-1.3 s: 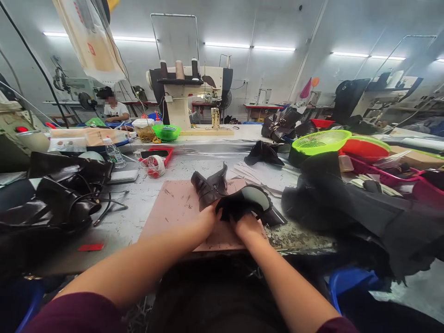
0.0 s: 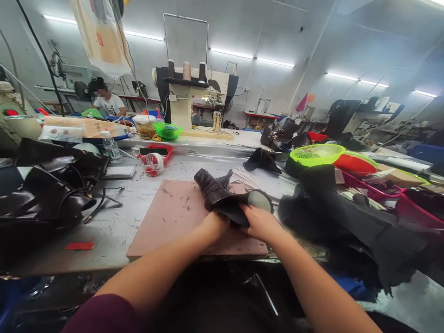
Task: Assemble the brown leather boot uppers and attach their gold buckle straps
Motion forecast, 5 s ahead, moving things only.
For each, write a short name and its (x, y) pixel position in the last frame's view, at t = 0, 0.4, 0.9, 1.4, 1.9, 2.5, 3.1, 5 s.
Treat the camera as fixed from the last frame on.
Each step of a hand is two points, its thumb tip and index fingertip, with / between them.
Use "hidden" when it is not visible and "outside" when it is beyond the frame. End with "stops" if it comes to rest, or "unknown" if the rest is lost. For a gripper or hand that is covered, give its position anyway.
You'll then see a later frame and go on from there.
brown leather boot upper with gold buckle: (225, 199) (217, 205) (214, 205) (213, 204) (219, 204) (215, 203) (216, 203) (227, 212)
left hand: (227, 224)/(230, 216) (204, 224)/(212, 216) (217, 256)/(217, 237) (221, 256)/(221, 225) (231, 268)/(232, 231) (217, 238)/(219, 218) (220, 264)/(221, 230) (203, 261)/(202, 260)
right hand: (244, 228)/(238, 208) (248, 223)/(241, 221) (220, 230)/(215, 223) (227, 234)/(226, 238) (247, 227)/(245, 225) (234, 222)/(230, 223) (235, 228)/(236, 223) (237, 216)/(234, 216)

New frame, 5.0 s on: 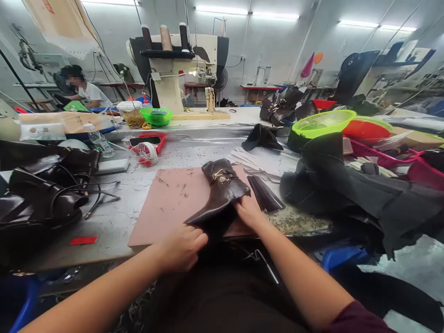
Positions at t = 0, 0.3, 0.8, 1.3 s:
left hand: (199, 246)/(199, 245) (220, 245)/(221, 216) (219, 225)/(219, 221) (210, 230)/(212, 213)

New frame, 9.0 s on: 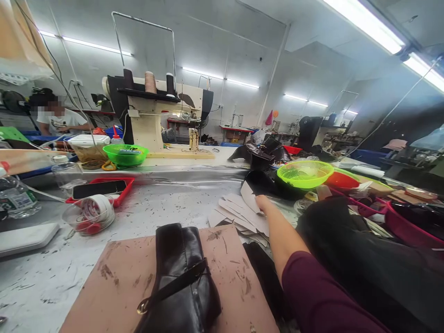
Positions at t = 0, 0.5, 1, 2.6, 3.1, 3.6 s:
brown leather boot upper with loose strap: (179, 282) (179, 282) (172, 290) (178, 292) (195, 276) (200, 269)
white heel stiffener sheet: (249, 196) (251, 192) outside outside outside outside
right hand: (251, 193)/(252, 193) (251, 193)/(251, 192) (260, 297)/(256, 279) outside outside/(188, 300) outside/(211, 296)

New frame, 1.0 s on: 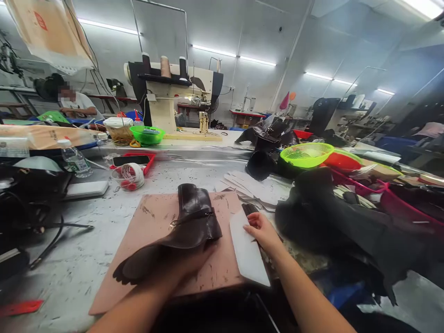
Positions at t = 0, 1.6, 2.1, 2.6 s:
brown leather boot upper with loose strap: (186, 231) (190, 232) (202, 222) (206, 219)
white heel stiffener sheet: (248, 248) (249, 279) (201, 251) (208, 245)
left hand: (217, 248)/(207, 228) (213, 287)/(210, 256) (221, 315)/(208, 261) (217, 321)/(209, 275)
right hand: (246, 225)/(245, 219) (238, 278)/(224, 251) (208, 239)/(198, 220) (217, 243)/(213, 225)

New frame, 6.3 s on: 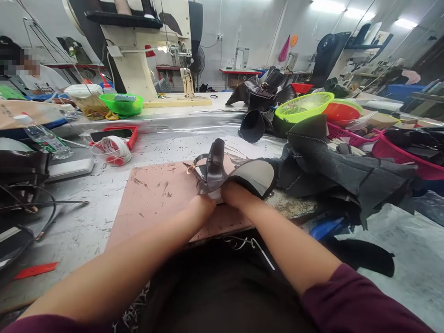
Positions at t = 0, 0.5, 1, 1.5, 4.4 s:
brown leather boot upper with loose strap: (229, 173) (229, 181) (167, 174) (175, 169) (206, 181)
left hand: (217, 202)/(214, 207) (210, 215)/(212, 208) (188, 177)/(189, 178) (168, 193)/(170, 176) (209, 223)/(212, 216)
right hand: (220, 189)/(218, 188) (222, 218)/(216, 199) (206, 219)/(206, 215) (211, 186)/(204, 152) (210, 189)/(204, 187)

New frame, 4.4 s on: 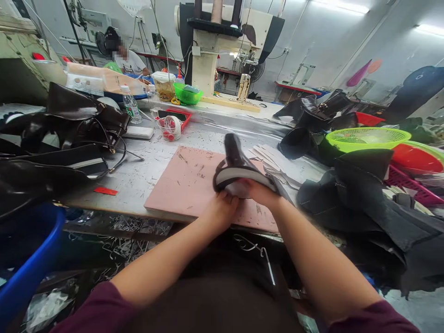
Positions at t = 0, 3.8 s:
left hand: (231, 205)/(234, 202) (239, 195)/(238, 196)

